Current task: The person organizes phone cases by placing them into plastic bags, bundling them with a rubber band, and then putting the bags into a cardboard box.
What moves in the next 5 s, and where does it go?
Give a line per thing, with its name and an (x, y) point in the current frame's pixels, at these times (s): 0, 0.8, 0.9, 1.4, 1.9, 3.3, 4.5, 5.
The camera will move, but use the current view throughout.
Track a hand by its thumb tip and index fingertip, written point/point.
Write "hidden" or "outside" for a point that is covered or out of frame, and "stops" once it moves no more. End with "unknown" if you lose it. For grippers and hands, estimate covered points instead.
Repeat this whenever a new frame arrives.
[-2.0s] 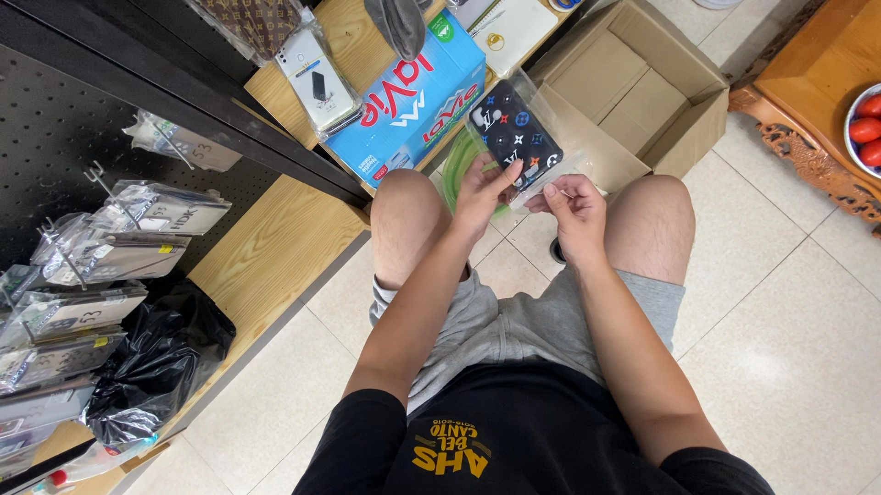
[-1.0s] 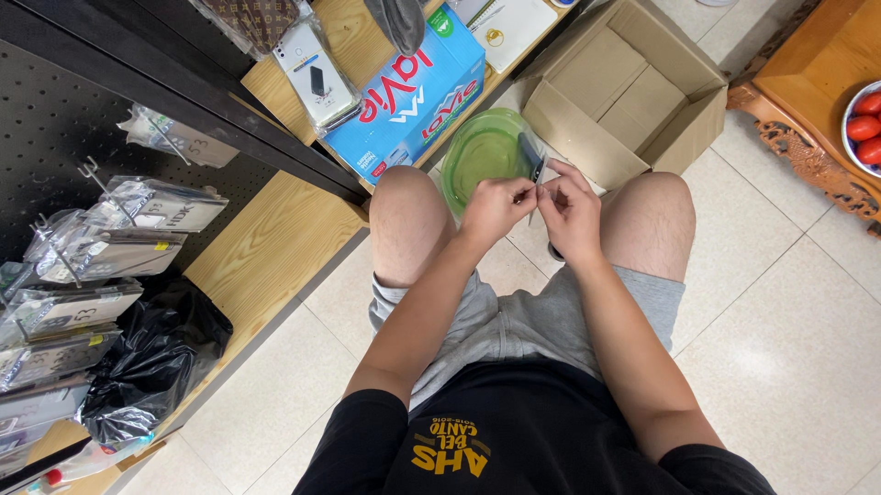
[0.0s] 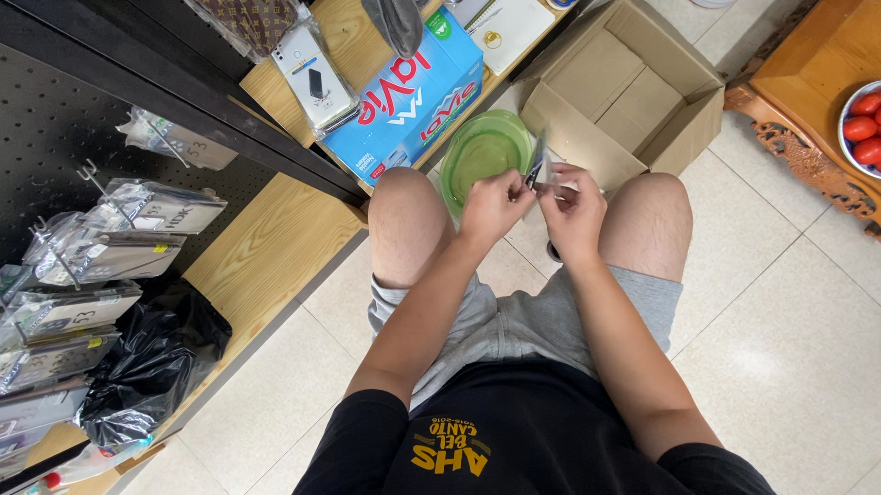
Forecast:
black phone case with colorful monogram: (535, 162) (533, 140) (532, 141) (526, 150) (494, 167) (515, 177) (555, 165) (527, 228)
clear plastic zip bag: (541, 165) (535, 138) (535, 138) (529, 146) (490, 160) (456, 156) (422, 132) (435, 131)
left hand: (525, 190)/(516, 196) (546, 197)/(540, 209) (550, 200)/(543, 212) (474, 150)/(463, 112) (488, 151)/(506, 119) (375, 145)/(406, 101) (448, 155)/(460, 104) (445, 147)/(473, 107)
right hand: (549, 189)/(558, 184) (553, 179)/(548, 177) (554, 168)/(551, 182) (555, 181)/(556, 182) (529, 194)/(524, 193) (557, 182)/(548, 180) (587, 173)/(591, 167) (532, 203)/(546, 190)

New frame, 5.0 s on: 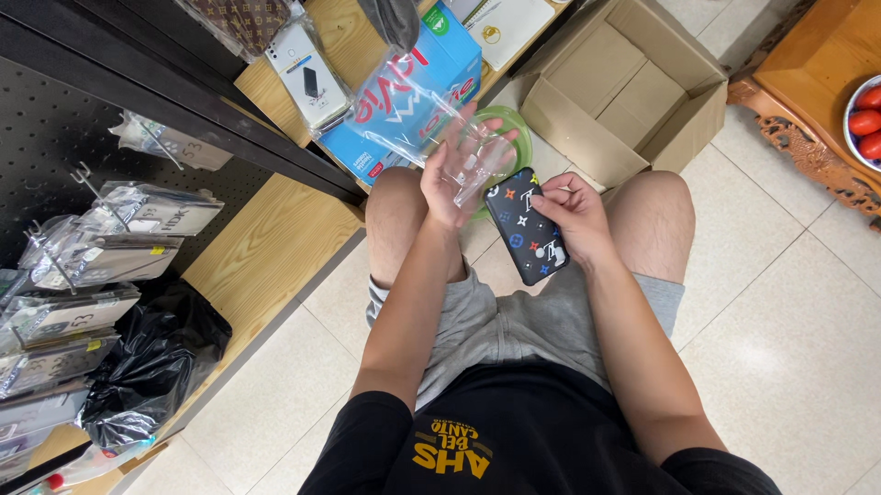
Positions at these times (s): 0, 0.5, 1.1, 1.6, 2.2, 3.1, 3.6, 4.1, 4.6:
black phone case with colorful monogram: (527, 227) (529, 232) (527, 234) (532, 224) (511, 179) (491, 154) (483, 149) (511, 156) (500, 157)
clear plastic zip bag: (432, 129) (451, 132) (455, 132) (485, 133) (427, 127) (476, 140) (468, 137) (493, 146) (483, 153)
left hand: (442, 146)/(470, 104) (480, 158)/(503, 115) (460, 149)/(502, 116) (517, 173)/(537, 137) (487, 146)/(482, 141) (510, 174)/(531, 138) (507, 157)/(522, 161) (539, 188)/(540, 188) (549, 196)/(540, 150)
right hand: (532, 202)/(546, 188) (532, 204)/(539, 194) (527, 210)/(536, 198) (539, 191)/(566, 183) (545, 184)/(551, 186) (529, 205)/(534, 196) (522, 201)/(529, 195) (546, 188)/(540, 195) (558, 181)/(530, 189)

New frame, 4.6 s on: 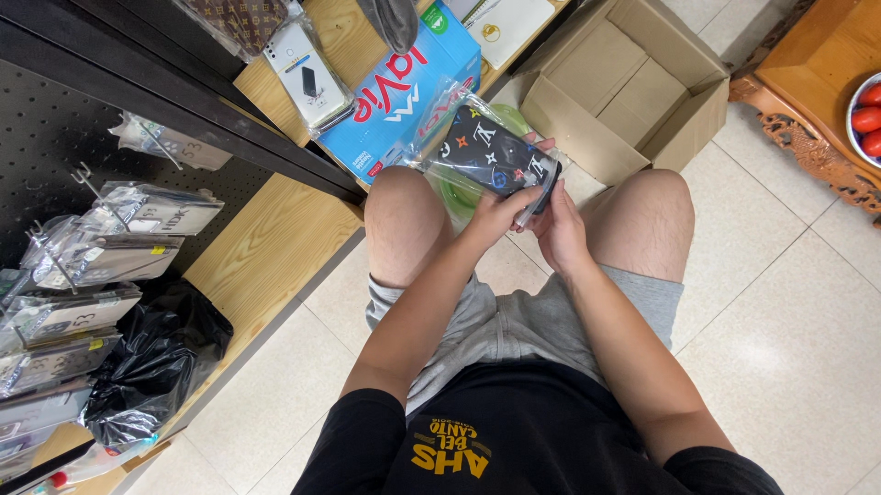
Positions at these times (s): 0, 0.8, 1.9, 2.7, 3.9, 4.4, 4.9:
black phone case with colorful monogram: (498, 155) (518, 137) (534, 190) (528, 210) (539, 170) (529, 173) (537, 171)
clear plastic zip bag: (482, 151) (528, 141) (534, 189) (531, 205) (539, 155) (529, 158) (539, 156)
bundle of bagged phone cases: (307, 76) (307, 76) (307, 76) (307, 76) (307, 76) (306, 75) (333, 100)
left hand: (547, 194)/(539, 148) (556, 195)/(550, 171) (529, 184)/(529, 176) (526, 175)/(525, 169) (327, 129)/(332, 136) (299, 107)/(317, 131) (328, 144)/(351, 154)
right hand: (557, 179)/(529, 187) (573, 171)/(571, 165) (549, 185)/(551, 187) (563, 181)/(569, 180) (550, 181)/(553, 184) (542, 185)/(547, 190) (544, 184)/(549, 182)

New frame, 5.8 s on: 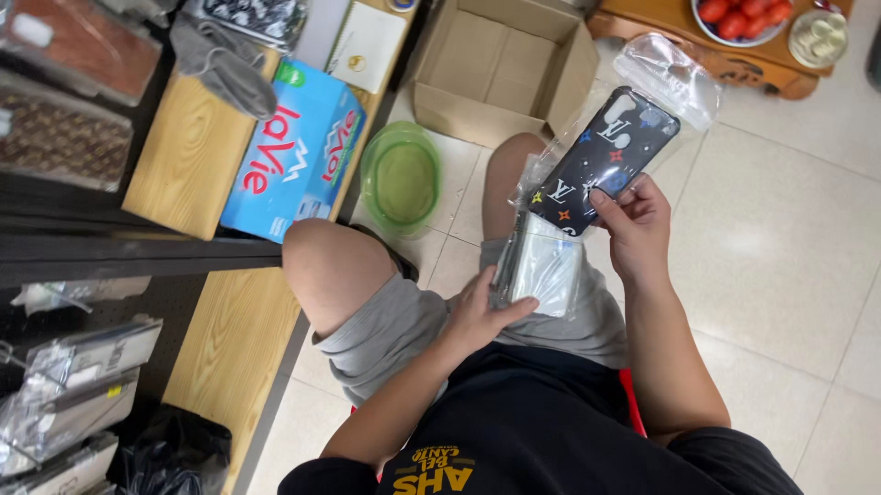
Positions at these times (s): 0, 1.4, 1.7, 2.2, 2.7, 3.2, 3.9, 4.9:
black phone case with colorful monogram: (603, 161) (591, 182) (579, 202) (575, 219) (566, 222) (563, 233) (556, 270) (528, 300)
clear plastic zip bag: (615, 142) (603, 163) (584, 183) (581, 203) (571, 207) (567, 218) (557, 262) (531, 287)
bundle of bagged phone cases: (542, 254) (568, 268) (561, 279) (560, 284) (552, 287) (550, 292) (558, 274) (536, 289)
left hand: (542, 303)/(493, 263) (551, 273)/(537, 253) (540, 269)/(521, 251) (548, 259)/(535, 202) (541, 242)/(547, 208) (552, 222)/(552, 198) (551, 311)/(547, 257) (536, 327)/(500, 246)
right hand: (597, 194)/(614, 195) (583, 216)/(602, 211) (576, 232)/(593, 223) (562, 258)/(571, 237) (568, 259)/(609, 234) (557, 262)/(553, 253) (567, 273)/(567, 272) (571, 283)/(580, 255)

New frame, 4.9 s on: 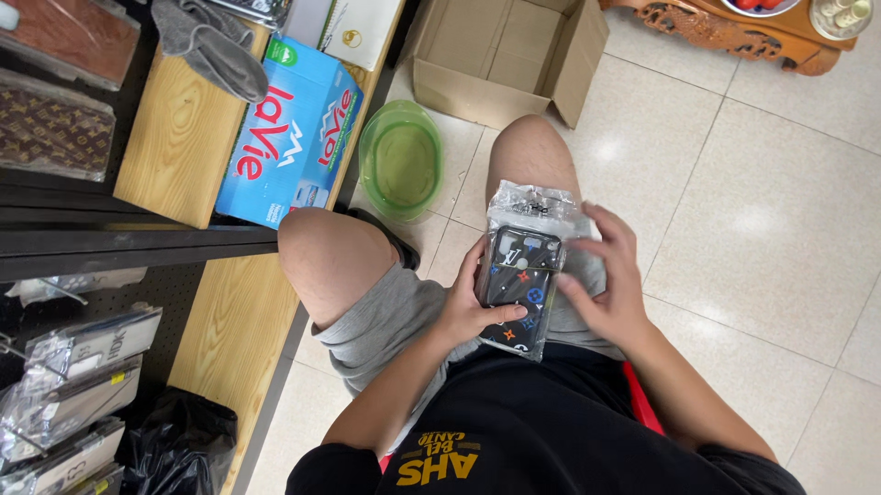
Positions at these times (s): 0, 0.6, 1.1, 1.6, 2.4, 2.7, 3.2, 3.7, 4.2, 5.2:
black phone case with colorful monogram: (519, 289) (492, 368) (471, 264) (538, 44) hidden hidden hidden hidden hidden hidden
clear plastic zip bag: (522, 275) (497, 356) (462, 244) (535, 29) hidden hidden hidden hidden hidden hidden
bundle of bagged phone cases: (524, 279) (518, 363) (463, 237) (542, 16) (492, 85) (502, 82) (504, 78) stops
left hand: (527, 316)/(489, 235) (496, 385)/(527, 327) (483, 288)/(456, 228) (476, 179)/(464, 167) (463, 160)/(457, 141) (461, 169)/(455, 147) (460, 168)/(456, 146) (460, 165)/(455, 152) stops
right hand: (560, 272)/(567, 243) (558, 323)/(498, 302) (504, 283)/(495, 204) (546, 59)/(570, 15) (497, 126)/(506, 70) (504, 122)/(522, 68) (507, 116)/(523, 66) (506, 116)/(506, 92) stops

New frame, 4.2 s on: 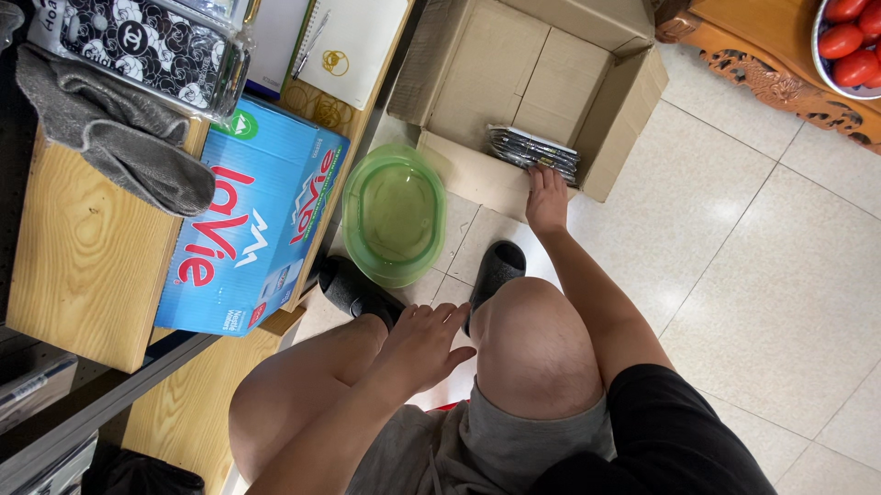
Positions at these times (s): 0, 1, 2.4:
right hand: (530, 193)/(530, 170) (522, 196)/(530, 168) (518, 177)/(531, 151)

